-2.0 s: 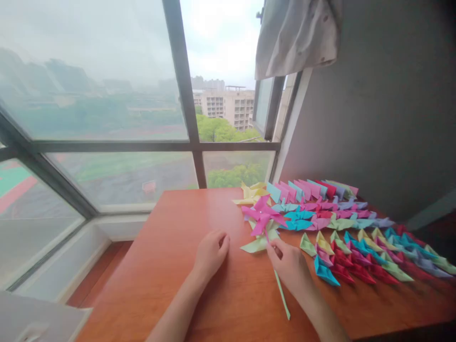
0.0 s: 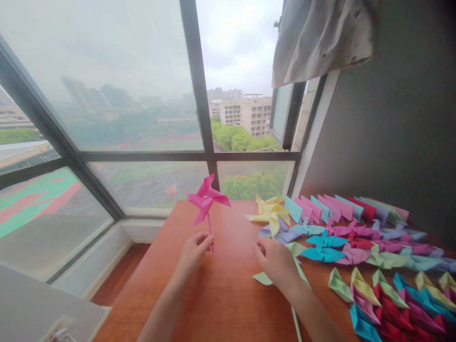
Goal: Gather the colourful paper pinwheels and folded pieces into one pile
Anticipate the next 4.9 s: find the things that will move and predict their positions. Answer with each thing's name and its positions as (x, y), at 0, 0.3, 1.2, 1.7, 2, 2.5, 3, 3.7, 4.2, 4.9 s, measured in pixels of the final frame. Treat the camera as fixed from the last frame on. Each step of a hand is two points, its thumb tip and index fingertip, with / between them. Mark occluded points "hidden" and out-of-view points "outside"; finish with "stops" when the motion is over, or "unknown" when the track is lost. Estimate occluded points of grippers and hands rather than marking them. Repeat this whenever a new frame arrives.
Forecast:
magenta paper pinwheel: (208, 198) (182, 202) (181, 206) stops
yellow paper pinwheel: (269, 213) (269, 213) (269, 211) (264, 208) (242, 204) (239, 203) (193, 206) (194, 206) (201, 206) (202, 205)
pale green paper pinwheel: (291, 258) (291, 258) (291, 258) (291, 258) (291, 258) (291, 258) (291, 258) (291, 258) (280, 265) (246, 230)
left hand: (215, 237)/(213, 245) (179, 229)/(177, 238) (241, 255)/(241, 262) (243, 258)/(245, 264) (249, 258)/(255, 261) (244, 254)/(243, 262) (193, 234)/(193, 241) (196, 236)/(198, 234) (200, 232)/(203, 230) (261, 270)/(254, 282)
right hand: (256, 246)/(257, 254) (268, 243)/(274, 244) (275, 242)/(279, 248) (273, 238)/(273, 243) (249, 249)/(247, 252) (249, 247)/(247, 253) (276, 238)/(275, 241) (306, 322)/(313, 335) (302, 338)/outside (263, 284)/(260, 296)

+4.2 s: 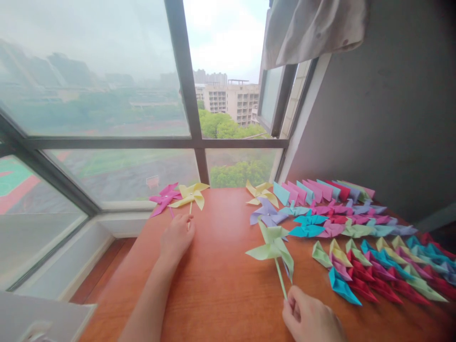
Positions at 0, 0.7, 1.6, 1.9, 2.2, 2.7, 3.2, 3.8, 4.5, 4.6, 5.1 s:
pale green paper pinwheel: (271, 244) (239, 215) (146, 230) (148, 226) stops
lavender paper pinwheel: (268, 213) (268, 213) (268, 216) (240, 207) (219, 202) (208, 201) (133, 252) (129, 266) stops
yellow paper pinwheel: (261, 193) (261, 193) (261, 193) (261, 193) (261, 193) (261, 193) (257, 195) (213, 194) stops
left hand: (191, 221)/(193, 219) (255, 251)/(248, 262) (175, 241)/(168, 255) (229, 248)/(227, 259) (231, 239)/(229, 250) (223, 235)/(218, 247) (156, 290)/(154, 300) (187, 284)/(190, 282) (269, 298)/(266, 281) (290, 306)/(285, 282) (344, 307)/(334, 258)
right hand: (290, 302)/(291, 314) (256, 263)/(254, 273) (284, 257)/(285, 265) (259, 257)/(259, 264) (239, 249)/(238, 253) (243, 236)/(247, 239) (264, 229)/(266, 229) (223, 227)/(227, 227) (344, 297)/(332, 287) (382, 289)/(373, 278) (358, 263)/(358, 252)

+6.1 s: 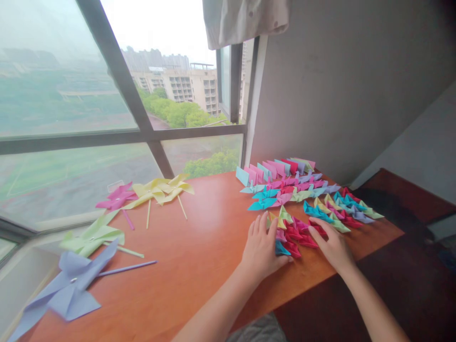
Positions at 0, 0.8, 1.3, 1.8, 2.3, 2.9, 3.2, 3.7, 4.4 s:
bunch of mostly red paper boats: (291, 235) (285, 238) (286, 239) (237, 229) (133, 210) (142, 211) (149, 212) (157, 211) (153, 212)
left hand: (291, 264)/(279, 220) (291, 268)/(282, 222) (289, 260)/(286, 227) (240, 242)/(238, 221) (130, 221)/(130, 211) (146, 223)/(148, 215) (160, 219)/(155, 209) (165, 222)/(168, 218) (140, 218)/(144, 211)
right hand: (312, 228)/(309, 220) (287, 227)/(284, 218) (291, 225)/(285, 219) (241, 221)/(235, 215) (154, 196)/(162, 186) (198, 208)/(200, 198) (209, 218)/(206, 205) (201, 223)/(196, 221) (184, 228)/(175, 215)

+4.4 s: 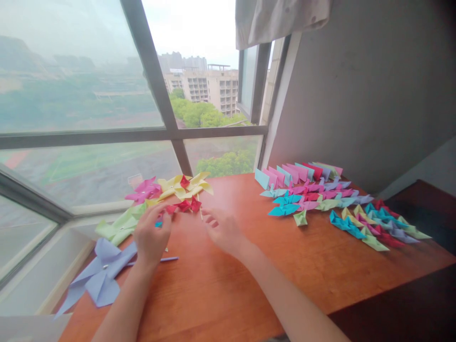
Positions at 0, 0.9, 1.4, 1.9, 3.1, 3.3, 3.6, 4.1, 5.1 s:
bunch of mostly red paper boats: (178, 207) (193, 203) stops
pale green paper boat: (300, 219) (285, 231) hidden hidden (156, 205) (156, 205) hidden hidden hidden
bunch of blue and pink paper cranes: (286, 203) (286, 203) (286, 203) (286, 203) (261, 204) (228, 200) (179, 191) (178, 199) (175, 205)
bunch of green and red paper cranes: (326, 202) (326, 202) (326, 202) (326, 202) (326, 202) (326, 202) (326, 202) (326, 202) (306, 200)
left hand: (167, 212)/(170, 206) (267, 263)/(271, 241) (242, 236)/(251, 234) (205, 191)/(201, 182) (260, 215)/(264, 207) (223, 208)/(226, 197) (168, 194)/(167, 183) (174, 209)/(176, 202) (237, 243)/(244, 245)
right hand: (207, 225)/(199, 212) (286, 238)/(284, 232) (280, 256)/(274, 253) (303, 231)/(302, 219) (268, 203)/(265, 206) (234, 197)/(232, 201) (189, 186)/(183, 182) (229, 195)/(224, 187) (311, 196)/(309, 197)

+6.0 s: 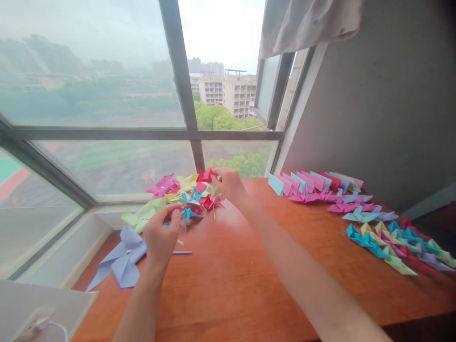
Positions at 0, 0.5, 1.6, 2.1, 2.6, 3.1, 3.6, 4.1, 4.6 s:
bunch of green and red paper cranes: (199, 181) (190, 190) stops
bunch of blue, pink and green paper boats: (383, 246) (383, 246) (367, 242) (372, 248) (320, 251) (228, 240) (227, 235) (216, 223) (210, 219)
pair of yellow paper boats: (373, 229) (373, 229) (373, 229) (373, 229) (373, 229) (373, 229) (373, 229) (373, 229) (343, 215)
left hand: (178, 211)/(182, 207) (201, 221)/(206, 218) (343, 272)/(338, 236) (370, 273)/(351, 223) (314, 266)/(323, 247) (206, 239)/(207, 224) (243, 262)/(249, 248) (232, 245)/(230, 228) (223, 241)/(221, 231)
right hand: (210, 178)/(212, 171) (257, 206)/(254, 200) (372, 243)/(366, 231) (382, 241)/(374, 232) (320, 242)/(319, 232) (246, 218)/(247, 211) (280, 242)/(279, 234) (286, 242)/(283, 233) (335, 218)/(343, 210)

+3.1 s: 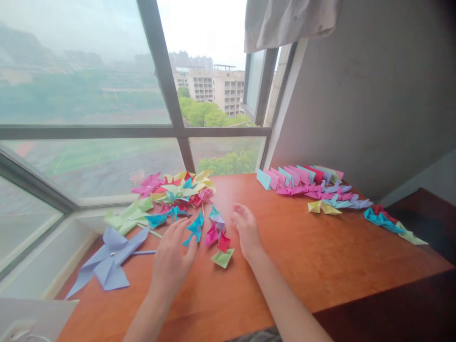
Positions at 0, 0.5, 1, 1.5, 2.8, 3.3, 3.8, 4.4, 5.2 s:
bunch of blue, pink and green paper boats: (215, 235) (214, 230) (203, 219) (197, 216) (188, 229) stops
pair of yellow paper boats: (323, 207) (323, 207) (323, 207) (323, 205) (295, 213) (173, 234) (154, 253) stops
bunch of mostly pink paper cranes: (309, 191) (309, 191) (309, 191) (309, 191) (309, 191) (309, 191) (309, 191) (312, 191) (303, 198)
left hand: (193, 235)/(193, 221) (230, 255)/(236, 241) (220, 240)/(219, 224) (211, 237)/(209, 227) (222, 254)/(228, 249) (210, 259)/(216, 245) (219, 257)/(227, 254) (288, 211)/(288, 194) (284, 206)/(289, 208)
right hand: (233, 213)/(234, 206) (266, 234)/(265, 227) (271, 233)/(269, 225) (317, 208)/(325, 201) (303, 218)/(299, 217) (184, 241)/(176, 241) (243, 227)/(234, 220) (330, 196)/(342, 186) (316, 199)/(311, 198)

